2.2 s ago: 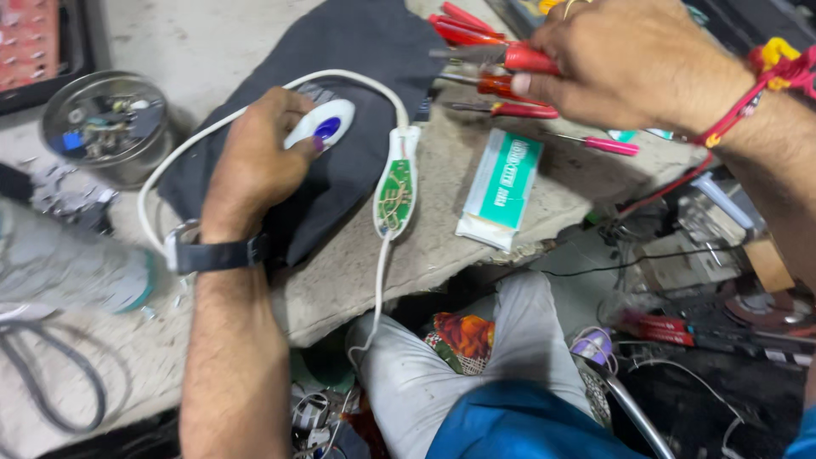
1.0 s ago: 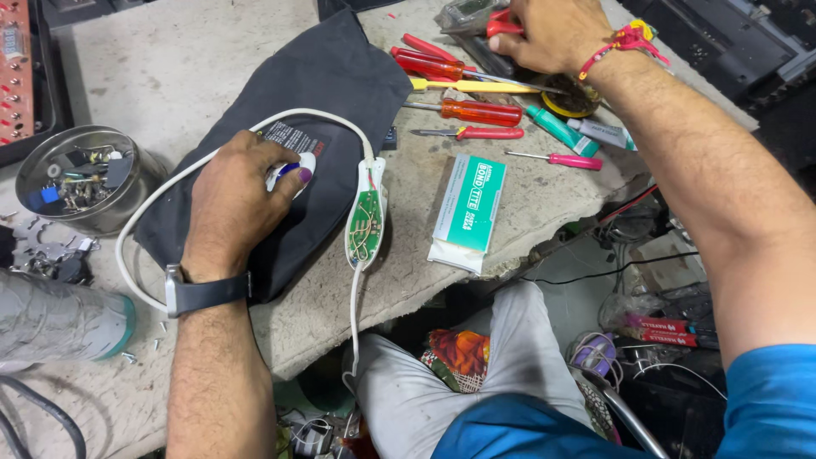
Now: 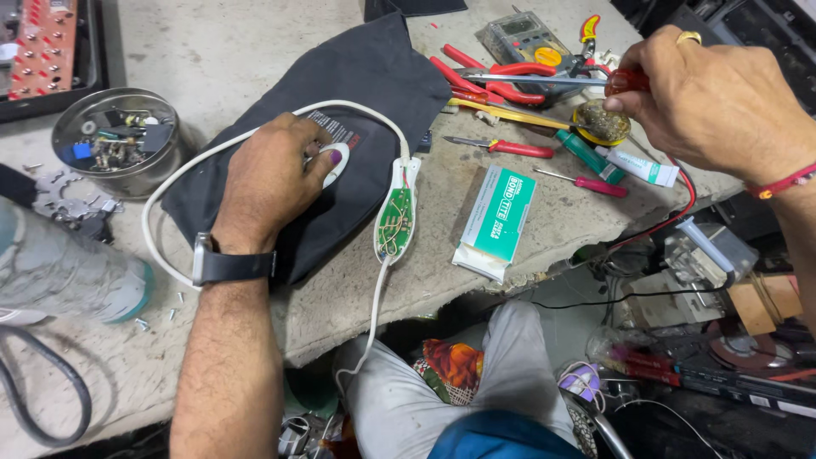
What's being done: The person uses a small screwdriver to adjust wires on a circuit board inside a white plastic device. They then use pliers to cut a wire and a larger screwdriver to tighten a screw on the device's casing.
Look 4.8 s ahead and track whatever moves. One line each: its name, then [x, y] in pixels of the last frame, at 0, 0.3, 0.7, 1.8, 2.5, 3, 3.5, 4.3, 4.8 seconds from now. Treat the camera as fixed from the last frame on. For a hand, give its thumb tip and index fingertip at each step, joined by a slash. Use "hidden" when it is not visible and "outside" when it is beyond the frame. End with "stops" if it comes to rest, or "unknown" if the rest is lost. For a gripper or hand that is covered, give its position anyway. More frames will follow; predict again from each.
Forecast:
large screwdriver with translucent red handle: [612, 83] [665, 148] [728, 227] [484, 449] [533, 323] [537, 320] [424, 356] [425, 330] [431, 336]
white plastic casing cover with blue button: [329, 163] [327, 202] [327, 202] [327, 202] [327, 202] [299, 274] [274, 337] [275, 336] [281, 325]
left hand: [334, 161]/[323, 148] [480, 307]/[470, 256] outside outside [324, 229]/[307, 200] unknown
right hand: [603, 102]/[643, 62] [589, 255]/[562, 211] [680, 262]/[652, 216] outside/[496, 426] [555, 363]/[555, 316] [539, 349]/[562, 315] [454, 361]/[431, 350] [471, 340]/[420, 323] [475, 356]/[440, 320]

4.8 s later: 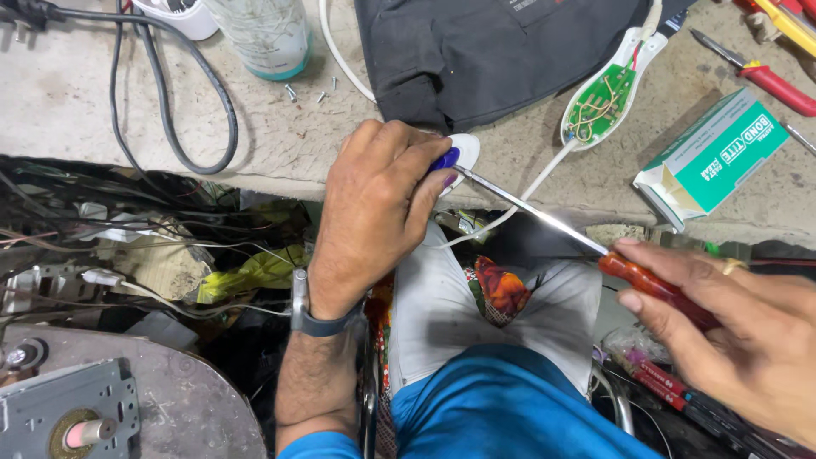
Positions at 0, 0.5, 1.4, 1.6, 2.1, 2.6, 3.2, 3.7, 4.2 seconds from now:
large screwdriver with translucent red handle: [608, 260] [569, 266] [610, 253] [615, 268] [570, 275] [587, 269] [583, 276] [572, 272] [554, 264]
white plastic casing cover with blue button: [449, 161] [459, 163] [526, 169] [526, 169] [527, 161] [528, 167] [524, 168] [522, 155] [517, 159]
left hand: [447, 179]/[446, 148] [422, 173]/[429, 138] [426, 173]/[452, 137] [436, 171]/[453, 139] [417, 178]/[451, 139] [445, 174]/[451, 128] [456, 167]/[454, 147] [464, 166]/[452, 143] [458, 171]/[445, 147]
right hand: [637, 307]/[627, 249] [587, 288]/[575, 256] [637, 309]/[609, 250] [653, 321]/[615, 268] [588, 311]/[574, 278] [604, 310]/[585, 263] [610, 312]/[589, 279] [604, 312]/[580, 273] [570, 292]/[554, 263]

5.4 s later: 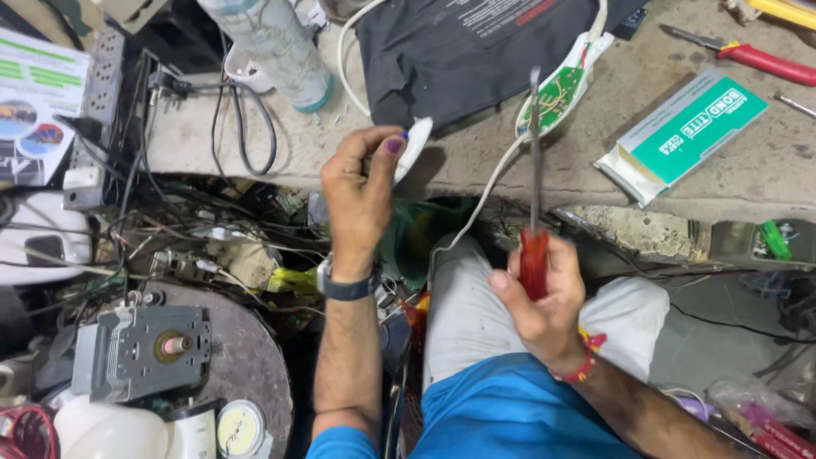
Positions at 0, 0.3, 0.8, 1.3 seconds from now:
large screwdriver with translucent red handle: [534, 237] [478, 198] [436, 195] [462, 195]
white plastic casing cover with blue button: [409, 153] [451, 223] [410, 238] [424, 243]
left hand: [396, 144]/[401, 139] [431, 212]/[440, 202] [382, 225]/[400, 206] [387, 231]/[413, 204]
right hand: [497, 270]/[523, 236] [438, 246]/[466, 204] [420, 233]/[437, 206] [442, 232]/[457, 207]

